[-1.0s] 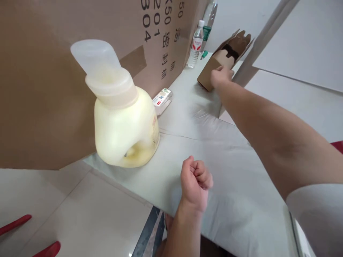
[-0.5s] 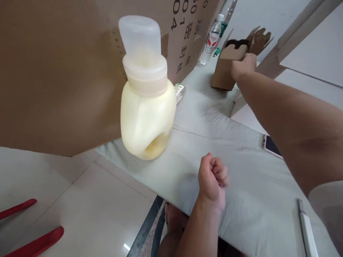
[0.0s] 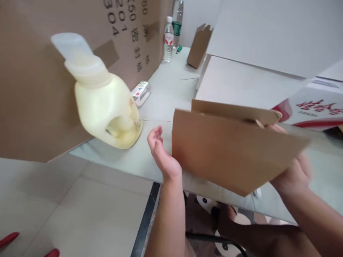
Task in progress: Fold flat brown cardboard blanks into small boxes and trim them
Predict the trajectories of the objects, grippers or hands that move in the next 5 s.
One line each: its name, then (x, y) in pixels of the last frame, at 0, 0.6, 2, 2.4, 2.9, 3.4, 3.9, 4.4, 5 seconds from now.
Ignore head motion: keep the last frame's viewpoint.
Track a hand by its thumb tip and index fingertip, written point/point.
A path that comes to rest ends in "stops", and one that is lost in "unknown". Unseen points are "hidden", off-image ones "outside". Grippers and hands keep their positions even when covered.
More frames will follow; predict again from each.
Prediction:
small brown cardboard box: (228, 146) (264, 150) (335, 208) (322, 194) (287, 163) (322, 187) (310, 193) stops
white utility knife: (258, 192) (258, 192) (258, 192) (258, 192) (258, 192) (258, 192) (258, 192) (266, 183) (268, 169)
left hand: (157, 140)/(162, 130) (218, 145)/(227, 138) (292, 189)/(269, 162) (265, 174)/(260, 164) (250, 181)/(246, 176) (272, 191)/(258, 182) (323, 212)/(291, 183) (318, 214)/(292, 183) (309, 209)/(297, 184)
right hand: (279, 151)/(266, 134) (298, 164)/(285, 158) outside outside outside/(328, 161) outside/(322, 177) (322, 183)/(298, 171) (293, 183)/(285, 171) (309, 174)/(289, 165)

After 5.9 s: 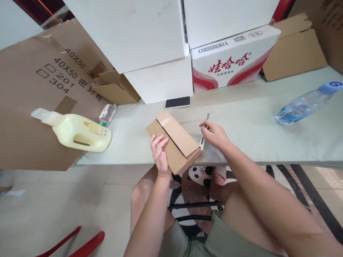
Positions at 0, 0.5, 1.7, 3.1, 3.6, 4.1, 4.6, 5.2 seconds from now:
white utility knife: (204, 133) (204, 134) (200, 132) (185, 129) (192, 127) (204, 127) (201, 127) (201, 122)
left hand: (161, 151)/(168, 139) (161, 152)/(168, 140) (160, 153)/(168, 140) (175, 152)/(178, 138) (175, 152)/(179, 139) (169, 155)/(175, 142) (167, 157)/(172, 144) (168, 157)/(173, 144)
right hand: (203, 129)/(199, 128) (202, 130)/(198, 129) (201, 129)/(196, 127) (176, 129)/(173, 126) (180, 130)/(181, 129) (202, 124)/(200, 115) (198, 127)/(195, 123) (189, 130)/(186, 135)

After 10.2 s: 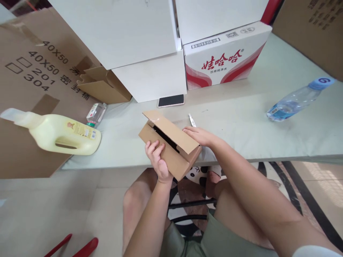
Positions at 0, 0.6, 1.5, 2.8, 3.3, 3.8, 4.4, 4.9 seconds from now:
small brown cardboard box: (170, 143) (171, 144) (171, 143) (173, 140) (171, 130) (166, 132) (160, 130) (158, 129)
left hand: (159, 161)/(164, 146) (158, 161)/(164, 146) (159, 160)/(165, 146) (161, 155)/(164, 142) (149, 142)/(153, 136) (132, 148)/(135, 143) (126, 147)/(130, 144) (129, 143)/(128, 144)
right hand: (182, 130)/(181, 136) (183, 130)/(181, 136) (183, 130)/(181, 136) (184, 125)/(183, 132) (190, 120)/(186, 124) (193, 112)/(187, 119) (177, 138)/(173, 123) (177, 137)/(174, 129)

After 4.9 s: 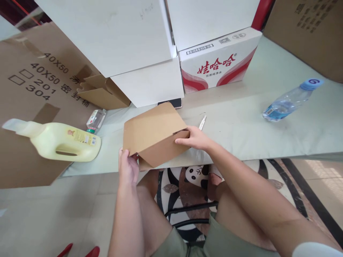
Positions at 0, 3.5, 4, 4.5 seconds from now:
small brown cardboard box: (156, 134) (159, 196) (168, 193) (156, 179)
right hand: (175, 142)/(173, 133) (172, 161)/(164, 148) (172, 148)/(177, 153) (174, 146)/(176, 144)

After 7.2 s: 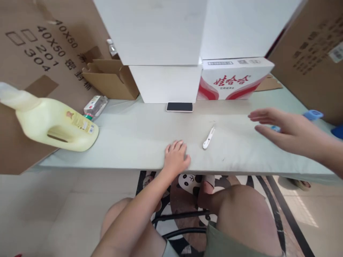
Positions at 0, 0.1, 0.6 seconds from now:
left hand: (187, 155)/(188, 146) (185, 157)/(187, 148) (163, 145)/(166, 146)
right hand: (253, 128)/(248, 119) (219, 128)/(215, 122) (120, 105)/(116, 98)

